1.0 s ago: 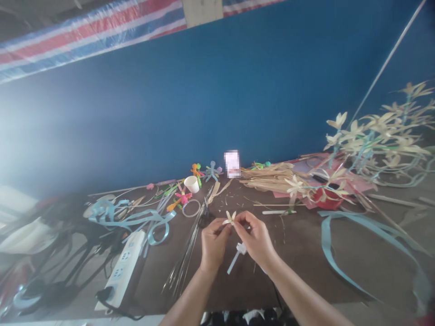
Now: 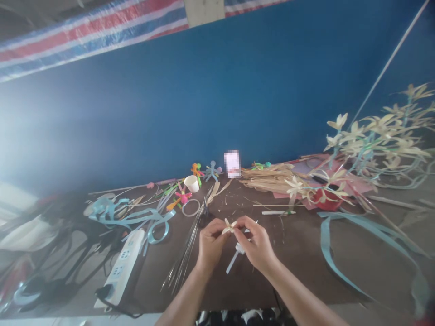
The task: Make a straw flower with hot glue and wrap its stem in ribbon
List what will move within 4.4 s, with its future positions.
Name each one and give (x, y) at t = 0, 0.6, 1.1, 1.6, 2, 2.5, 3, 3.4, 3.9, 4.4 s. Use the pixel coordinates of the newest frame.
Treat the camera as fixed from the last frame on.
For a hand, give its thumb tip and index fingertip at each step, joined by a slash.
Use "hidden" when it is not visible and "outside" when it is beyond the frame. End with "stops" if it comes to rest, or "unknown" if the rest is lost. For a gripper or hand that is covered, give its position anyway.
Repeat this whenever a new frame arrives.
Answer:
small straw flower: (228, 226) (226, 231) (224, 234) (210, 226) (212, 229) (224, 234) stops
white hot glue gun: (240, 247) (240, 247) (240, 247) (246, 241) (286, 243) (270, 265) (264, 267) stops
left hand: (232, 230)/(233, 231) (230, 235)/(232, 236) (228, 237)/(228, 242) (214, 230)/(214, 232) (216, 234)/(216, 238) (227, 239)/(228, 243) stops
right hand: (237, 229)/(234, 232) (235, 234)/(232, 238) (242, 242)/(241, 242) (257, 256)/(257, 249) (285, 253)/(271, 247) (272, 277)/(264, 279) (262, 281)/(262, 280) (262, 284)/(259, 275) (262, 285)/(260, 275) (261, 287)/(270, 290)

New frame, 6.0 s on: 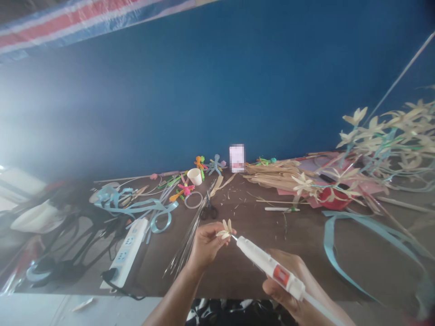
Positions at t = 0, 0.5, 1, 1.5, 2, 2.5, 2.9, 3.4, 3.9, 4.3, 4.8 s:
small straw flower: (226, 230) (226, 230) (227, 231) (226, 230) (225, 230) (225, 230) (225, 230) (225, 230) (224, 229) (218, 221) (224, 218)
white hot glue gun: (270, 266) (272, 267) (272, 267) (272, 268) (270, 267) (268, 268) (268, 269) (267, 270) (276, 272) (265, 230) (254, 223)
left hand: (229, 235)/(230, 243) (229, 234)/(231, 239) (229, 235)/(233, 237) (229, 234)/(231, 238) (228, 234)/(232, 239) (228, 233)/(229, 240) (228, 234)/(229, 242) (228, 234)/(229, 242) (227, 233)/(228, 241) (221, 227)/(222, 228) (227, 225)/(229, 225)
right hand: (265, 283)/(274, 286) (268, 284)/(276, 285) (268, 285)/(275, 285) (267, 286)/(280, 285) (266, 287)/(278, 284) (260, 287)/(278, 283) (261, 291)/(278, 284) (257, 295)/(277, 285) (280, 302)/(285, 287) (272, 242)/(271, 236) (258, 231)/(260, 226)

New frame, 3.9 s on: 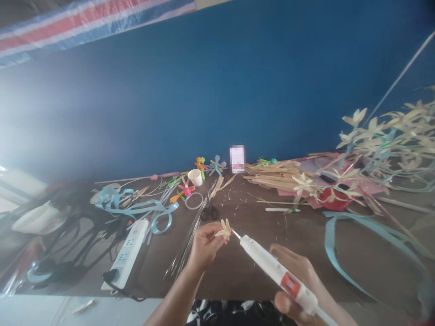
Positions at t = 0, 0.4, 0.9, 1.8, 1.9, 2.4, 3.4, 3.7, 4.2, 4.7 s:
small straw flower: (225, 230) (219, 221) (225, 219) (234, 220) (233, 219) (214, 221) (209, 214) (219, 208) (230, 206) (231, 207)
white hot glue gun: (277, 272) (266, 231) (254, 223) (248, 225) stops
left hand: (228, 234)/(229, 242) (222, 227)/(223, 228) (228, 226)/(230, 226) (238, 225)/(240, 228) (238, 225)/(240, 227) (218, 227)/(219, 227) (212, 221)/(213, 219) (222, 214)/(223, 211) (234, 212)/(234, 214) (233, 214)/(233, 216)
right hand: (281, 302)/(286, 288) (273, 243)/(272, 236) (259, 232)/(261, 226) (247, 227)/(244, 227) (247, 227)/(243, 228) (235, 200)/(233, 203) (219, 195)/(216, 194) (237, 207)/(226, 202) (248, 217)/(238, 209) (251, 221)/(240, 214)

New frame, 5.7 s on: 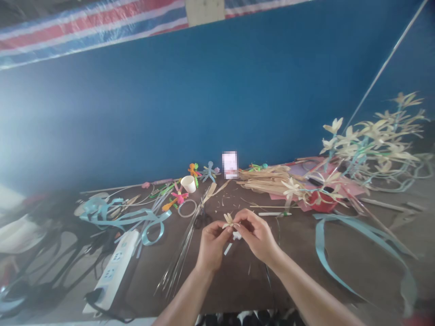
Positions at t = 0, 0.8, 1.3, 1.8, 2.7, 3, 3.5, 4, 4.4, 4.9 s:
small straw flower: (229, 222) (233, 231) (234, 236) (233, 239) (224, 219) (225, 220) (226, 222) (228, 225) (227, 229) (233, 242)
left hand: (232, 228)/(231, 231) (235, 236)/(234, 237) (235, 240)/(235, 243) (234, 243)/(233, 246) (227, 227)/(226, 229) (229, 228)/(229, 230) (230, 228)/(231, 228) (232, 233)/(235, 234) (233, 237)/(235, 236) (238, 248)/(237, 247)
right hand: (237, 225)/(236, 226) (240, 232)/(240, 233) (240, 239)/(239, 239) (239, 242)/(239, 244) (239, 232)/(229, 225) (239, 235)/(228, 227) (235, 229)/(234, 230) (236, 232)/(236, 235) (235, 235)/(235, 237) (237, 245)/(235, 243)

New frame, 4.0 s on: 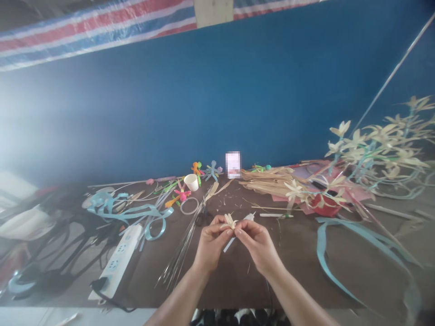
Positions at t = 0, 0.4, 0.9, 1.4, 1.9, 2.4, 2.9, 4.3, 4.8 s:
small straw flower: (229, 223) (228, 227) (233, 240) (236, 242) (237, 239) (235, 236) (237, 238) (219, 214) (223, 218)
left hand: (233, 231)/(236, 232) (233, 235)/(235, 234) (238, 246)/(237, 245) (239, 248)/(239, 245) (242, 246)/(242, 246) (236, 238)/(238, 241) (236, 239)/(238, 245) (224, 220)/(225, 219) (228, 226)/(229, 228)
right hand: (237, 230)/(237, 234) (236, 233)/(235, 235) (237, 243)/(235, 241) (236, 242)/(237, 246) (237, 242)/(236, 242) (249, 230)/(246, 231) (242, 236)/(247, 244) (252, 253)/(246, 241) (238, 249)/(236, 252)

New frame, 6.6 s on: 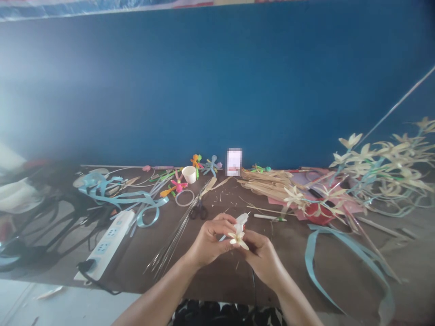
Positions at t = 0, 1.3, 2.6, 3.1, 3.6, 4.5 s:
small straw flower: (238, 238) (183, 206) (197, 199) (193, 204) (154, 226) (163, 226)
left hand: (240, 244)/(242, 242) (189, 218)/(188, 218) (200, 205)/(203, 204) (194, 214)/(196, 212) (160, 237)/(160, 232) (164, 236)/(165, 234)
right hand: (236, 244)/(236, 249) (233, 266)/(226, 272) (226, 283)/(223, 289) (217, 252)/(214, 243) (184, 242)/(180, 236) (166, 280)/(166, 278)

